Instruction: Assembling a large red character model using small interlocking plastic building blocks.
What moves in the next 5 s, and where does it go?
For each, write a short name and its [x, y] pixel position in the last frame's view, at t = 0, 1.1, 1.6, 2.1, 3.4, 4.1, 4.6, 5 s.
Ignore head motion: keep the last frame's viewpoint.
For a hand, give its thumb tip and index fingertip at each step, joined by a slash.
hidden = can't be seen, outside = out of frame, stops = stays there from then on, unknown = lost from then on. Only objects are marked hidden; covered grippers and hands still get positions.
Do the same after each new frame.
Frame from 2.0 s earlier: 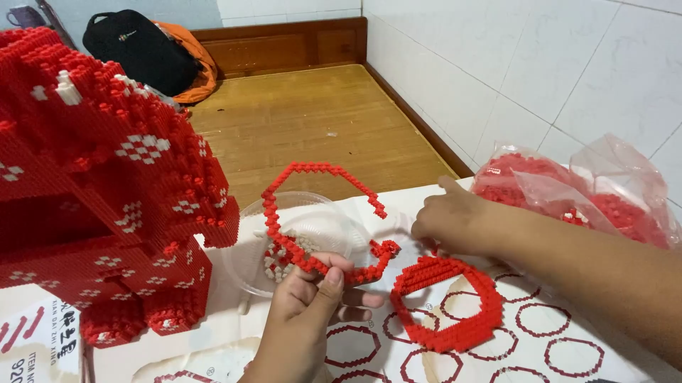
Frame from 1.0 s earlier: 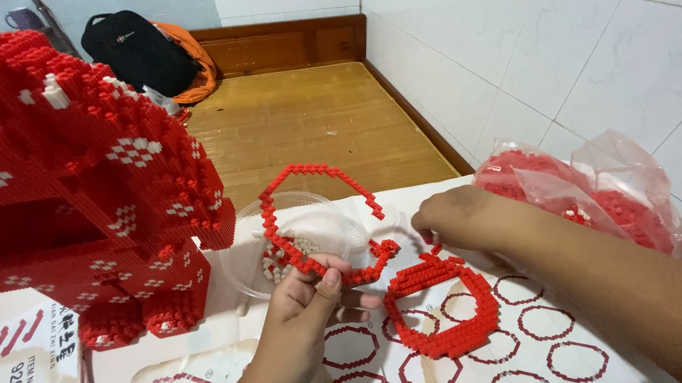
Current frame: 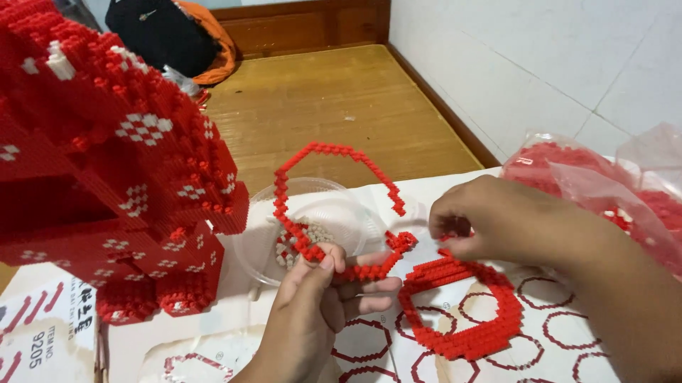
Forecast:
thin red block ring: [339, 211] [335, 204] [343, 202] [349, 204] [358, 212] stops
small red brick: [444, 235] [405, 286] [407, 274] [402, 268] [399, 275] [394, 274] [402, 269] [402, 275]
left hand: [331, 254]/[336, 274] [362, 265]/[351, 255] [371, 273]/[357, 265] [375, 274]/[360, 268] [380, 282]/[365, 274] [378, 277]/[359, 276] [381, 278]/[365, 270] [379, 279]/[360, 274]
right hand: [451, 245]/[447, 249] [415, 291]/[400, 281] [409, 282]/[413, 268] [404, 277]/[406, 263] [408, 280]/[402, 274] [408, 283]/[403, 276] [403, 281]/[398, 257] [407, 279]/[401, 266]

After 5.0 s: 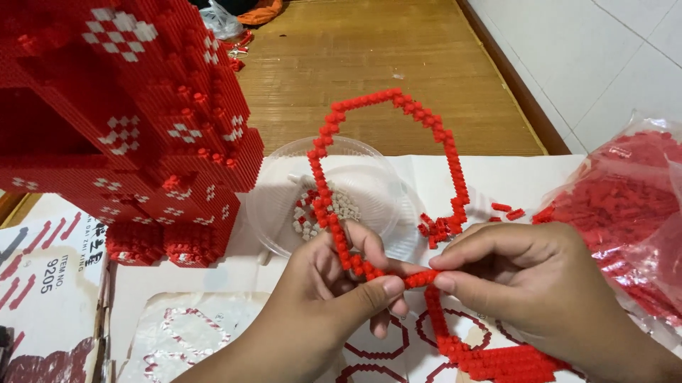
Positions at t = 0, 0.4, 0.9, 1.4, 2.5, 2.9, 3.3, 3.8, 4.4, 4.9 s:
thin red block ring: [387, 189] [387, 193] [388, 181] [395, 168] [411, 169] [376, 156] [380, 160] [378, 160] [386, 165] [379, 175]
small red brick: [432, 277] [431, 279] [434, 273] [424, 276] [426, 276] [410, 252] [411, 255] [411, 255] [418, 260] [421, 258]
small red brick: hidden hidden hidden hidden hidden hidden hidden [450, 247] [450, 268] [436, 272]
left hand: [401, 280]/[378, 270] [403, 283]/[373, 274] [396, 277]/[374, 266] [369, 261]/[355, 233] [386, 260]/[387, 263] [370, 246]/[376, 243] [372, 247]/[378, 247] [369, 247]/[381, 242] [374, 248]/[380, 247] [369, 249]/[376, 246]
right hand: [437, 283]/[433, 267] [436, 284]/[432, 270] [440, 284]/[432, 263] [466, 244]/[445, 199] [492, 224]/[482, 242] [428, 245]/[433, 224] [422, 240]/[422, 228] [451, 257]/[453, 246] [440, 288]/[449, 253] [425, 291]/[429, 260]

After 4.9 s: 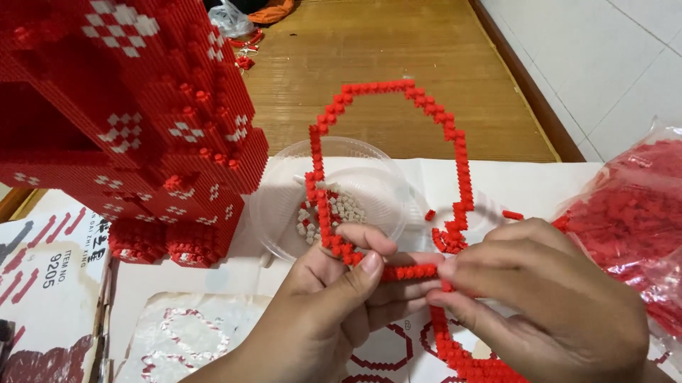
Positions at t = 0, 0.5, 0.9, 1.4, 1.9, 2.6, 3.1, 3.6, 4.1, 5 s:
thin red block ring: [390, 181] [392, 165] [403, 174] [404, 178] [408, 181] [402, 188] [404, 186] [408, 182] [409, 193] [416, 202]
small red brick: [447, 284] [449, 274] [448, 278] [448, 279] [448, 281] [443, 278] [440, 278] [451, 279] [450, 286] [451, 298]
left hand: [377, 259]/[385, 255] [376, 250]/[385, 250] [376, 252]/[397, 243] [379, 252]/[398, 241] [384, 263]/[403, 243] [390, 270]/[411, 253] [389, 273]/[415, 236] [392, 273]/[414, 245] [391, 277]/[412, 251] [394, 281]/[406, 267]
right hand: [434, 303]/[439, 271] [462, 298]/[447, 270] [468, 317]/[482, 259] [461, 309]/[483, 263] [461, 305]/[486, 265] [446, 300]/[456, 265] [447, 291]/[452, 253] [448, 285]/[465, 256] [451, 301]/[474, 281] [464, 301]/[476, 321]

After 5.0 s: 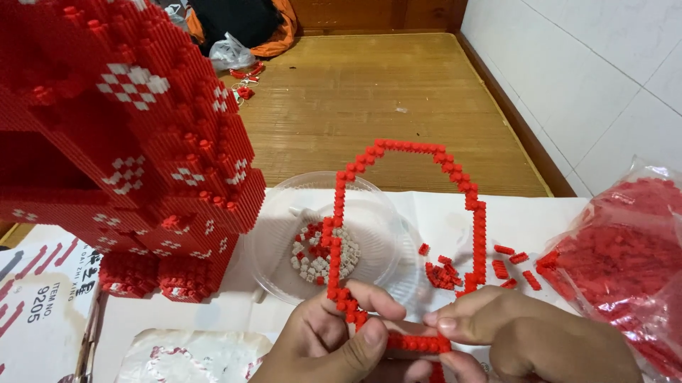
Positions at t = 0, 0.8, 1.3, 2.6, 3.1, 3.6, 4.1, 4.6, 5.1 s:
thin red block ring: [407, 245] [392, 192] [364, 207] [361, 215] [362, 238] [390, 257] [392, 256] [397, 249] [386, 251]
small red brick: [443, 344] [426, 308] [407, 295] [402, 299] [408, 324] hidden hidden hidden hidden
small red brick: hidden hidden [430, 277] [460, 308] [440, 336] [421, 361] [419, 358] [440, 361] [445, 345]
left hand: [384, 330]/[397, 313] [354, 306]/[382, 313] [346, 283]/[360, 297] [338, 280]/[345, 310] [389, 342]/[339, 346] [410, 371]/[339, 352] [408, 369]/[337, 353] [401, 361]/[359, 342] [383, 311]/[377, 312]
right hand: [457, 347]/[469, 370] [529, 307]/[529, 318] [439, 291]/[427, 273] [453, 320]/[456, 284] [436, 350]/[440, 314] [431, 382]/[406, 336] [428, 365]/[417, 352] [435, 368]/[426, 342] [446, 354]/[442, 317]

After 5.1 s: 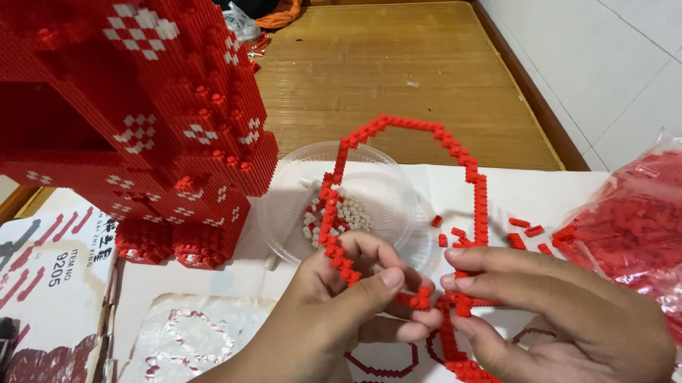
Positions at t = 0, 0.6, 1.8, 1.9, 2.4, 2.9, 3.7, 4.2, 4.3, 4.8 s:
thin red block ring: [405, 213] [405, 193] [411, 206] [412, 207] [407, 214] [415, 206] [413, 213] [411, 203] stops
small red brick: [464, 304] [452, 299] [451, 294] [451, 295] [438, 307] [444, 311] [448, 307] [447, 291] stops
left hand: [401, 271]/[394, 273] [402, 280]/[389, 276] [414, 293]/[392, 292] [414, 294]/[393, 292] [433, 317]/[366, 308] [434, 317]/[365, 310] [427, 311]/[377, 312] [424, 302]/[382, 299] stops
right hand: [464, 314]/[462, 276] [459, 313]/[454, 285] [453, 310]/[455, 272] [457, 311]/[456, 274] [450, 319]/[431, 294] [447, 327]/[444, 288] [442, 320]/[439, 296] [455, 311]/[445, 269] [453, 308]/[446, 275] [451, 307]/[451, 283]

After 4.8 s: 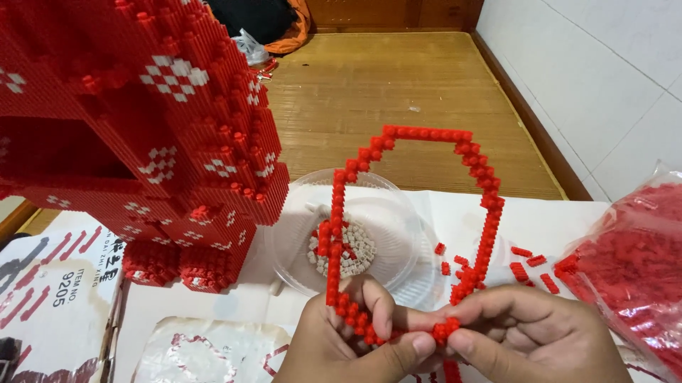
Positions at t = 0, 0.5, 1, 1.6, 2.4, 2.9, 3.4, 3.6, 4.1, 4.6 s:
thin red block ring: [413, 235] [408, 241] [408, 240] [386, 213] [390, 228] [402, 240] [406, 241] [406, 241] [402, 240] [408, 243]
small red brick: [452, 324] [450, 321] [453, 321] [426, 302] [432, 309] [442, 328] hidden hidden hidden hidden
small red brick: hidden hidden hidden hidden [491, 267] [462, 336] [461, 333] [461, 330] stops
left hand: [430, 340]/[385, 338] [429, 341]/[388, 338] [427, 336]/[393, 315] [405, 309]/[375, 306] [409, 319]/[377, 312] [421, 341]/[391, 323] [421, 342]/[398, 325] [424, 343]/[401, 327] [426, 342]/[401, 331] [430, 345]/[403, 345]
right hand: [454, 341]/[454, 316] [455, 338]/[451, 314] [471, 332]/[452, 312] [492, 272]/[484, 267] [490, 281]/[491, 256] [467, 355]/[460, 314] [458, 359]/[456, 319] [465, 351]/[461, 316] [460, 352]/[459, 313] [457, 352]/[464, 318]

